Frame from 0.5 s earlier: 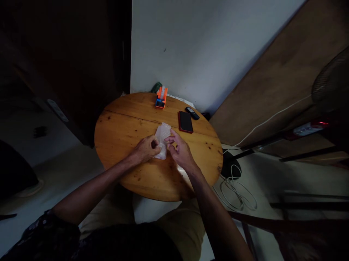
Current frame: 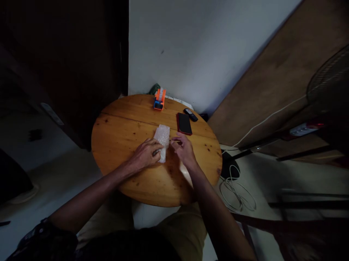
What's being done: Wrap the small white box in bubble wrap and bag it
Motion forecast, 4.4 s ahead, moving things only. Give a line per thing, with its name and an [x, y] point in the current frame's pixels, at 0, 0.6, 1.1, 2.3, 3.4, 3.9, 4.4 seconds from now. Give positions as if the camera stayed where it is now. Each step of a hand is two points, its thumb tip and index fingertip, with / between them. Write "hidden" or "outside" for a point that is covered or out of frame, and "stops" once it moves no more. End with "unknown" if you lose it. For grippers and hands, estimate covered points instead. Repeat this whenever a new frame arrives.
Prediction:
bubble wrap sheet: [161, 141] [161, 139] [161, 143] [159, 156] [159, 149] stops
left hand: [157, 152]/[165, 149] [157, 153]/[163, 148] [156, 151]/[155, 145] [155, 155]/[157, 152] [161, 148]/[161, 143] [159, 142]/[159, 140] [160, 145]/[159, 136]
right hand: [170, 141]/[172, 133] [162, 134]/[163, 132] [162, 142]/[163, 140] [162, 158]/[160, 154] [162, 135]/[164, 143] [162, 139]/[160, 145] [162, 140]/[157, 139]

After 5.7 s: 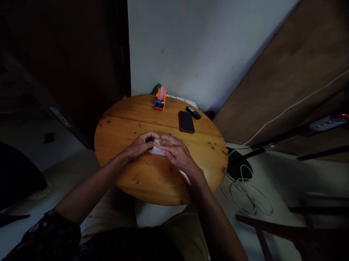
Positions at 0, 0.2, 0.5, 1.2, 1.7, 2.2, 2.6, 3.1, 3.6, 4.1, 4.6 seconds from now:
left hand: [159, 144]/[158, 139] [159, 144]/[159, 139] [159, 144]/[159, 139] [159, 145]/[159, 139] [156, 144]/[158, 132] [157, 144]/[159, 132] [158, 143]/[160, 132] [157, 143]/[159, 139] [158, 143]/[159, 140] [158, 143]/[159, 132] [158, 143]/[159, 133]
right hand: [164, 149]/[155, 145] [163, 150]/[153, 145] [165, 153]/[154, 145] [169, 153]/[160, 146] [168, 148]/[170, 133] [164, 139]/[161, 134] [161, 137]/[157, 138] [160, 144]/[155, 143] [160, 150]/[155, 147] stops

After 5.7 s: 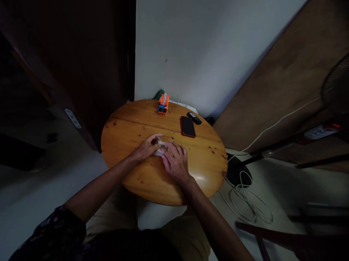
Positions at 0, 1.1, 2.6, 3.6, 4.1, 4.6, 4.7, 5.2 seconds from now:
bubble wrap sheet: [160, 149] [161, 148] [163, 147] [163, 147] [166, 143] [166, 143] [166, 144] [164, 149]
left hand: [161, 145]/[163, 136] [153, 139]/[153, 136] [160, 153]/[161, 133] [165, 151]/[162, 133] [165, 154]/[164, 133] [165, 151]/[164, 137] [164, 149]/[164, 137] [157, 146]/[165, 135]
right hand: [163, 155]/[160, 148] [179, 148]/[176, 146] [163, 153]/[162, 143] [169, 134]/[166, 136] unknown

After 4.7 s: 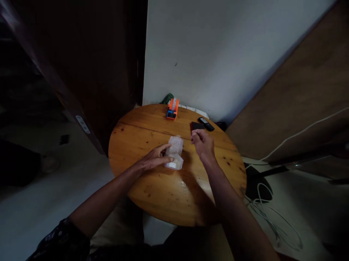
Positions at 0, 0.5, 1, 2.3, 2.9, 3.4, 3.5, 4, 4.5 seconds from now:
bubble wrap sheet: [174, 153] [173, 159] [180, 154] [174, 152] [172, 152] [174, 162] stops
small white box with red logo: [173, 162] hidden hidden [171, 159] [171, 159] [171, 159] [171, 159] [176, 159] [214, 165]
left hand: [173, 160]/[172, 145] [166, 156]/[174, 143] [168, 148]/[172, 139] [166, 140]/[164, 134] [158, 133]/[158, 131] [162, 157]/[163, 158] [158, 162]/[161, 159] [168, 183]/[168, 153] [172, 183]/[172, 154]
right hand: [191, 134]/[188, 135] [169, 152]/[175, 152] [195, 147]/[195, 153] [188, 144]/[194, 138] [194, 138]/[194, 133] [186, 183]/[179, 188] [184, 184]/[180, 189] [176, 163]/[174, 150] [210, 162]/[212, 150]

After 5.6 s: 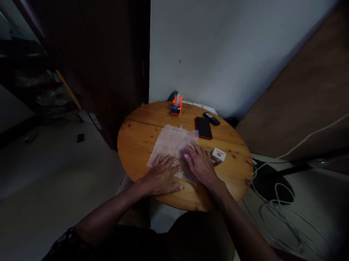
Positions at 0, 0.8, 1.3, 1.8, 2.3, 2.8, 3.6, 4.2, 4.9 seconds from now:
bubble wrap sheet: [174, 152] [174, 152] [175, 150] [174, 145] [174, 148] [174, 148] [175, 150] [175, 143] [178, 141]
small white box with red logo: [219, 156] [217, 156] [219, 155] [215, 147] [210, 136] [179, 149] stops
left hand: [184, 188]/[183, 166] [184, 188]/[182, 166] [185, 190]/[183, 166] [187, 191]/[184, 165] [184, 197]/[185, 171] [182, 196]/[185, 173] [164, 170]/[166, 170] [166, 157]/[167, 160] [176, 150]/[173, 149]
right hand: [188, 153]/[187, 145] [217, 162]/[224, 150] [178, 144]/[175, 142] unknown

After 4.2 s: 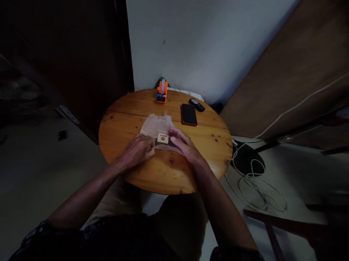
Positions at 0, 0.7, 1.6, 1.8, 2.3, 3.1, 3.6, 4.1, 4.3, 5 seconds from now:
bubble wrap sheet: [159, 132] [162, 130] [162, 134] [162, 133] [162, 131] [157, 133] [162, 128] [167, 135] [169, 135] [170, 136]
left hand: [151, 147]/[153, 150] [161, 139]/[158, 139] [158, 139]/[158, 137] [158, 139]/[159, 135] [159, 138]/[161, 135] [142, 141]/[141, 142] [158, 137]/[156, 136] [162, 143]/[163, 145] stops
right hand: [171, 139]/[167, 130] [169, 138]/[171, 141] [168, 139]/[170, 141] [170, 138]/[171, 139] [163, 145]/[160, 142] [158, 148]/[156, 142] [160, 146]/[159, 142] [175, 142]/[171, 136] [178, 142]/[180, 134] [176, 138]/[177, 133]

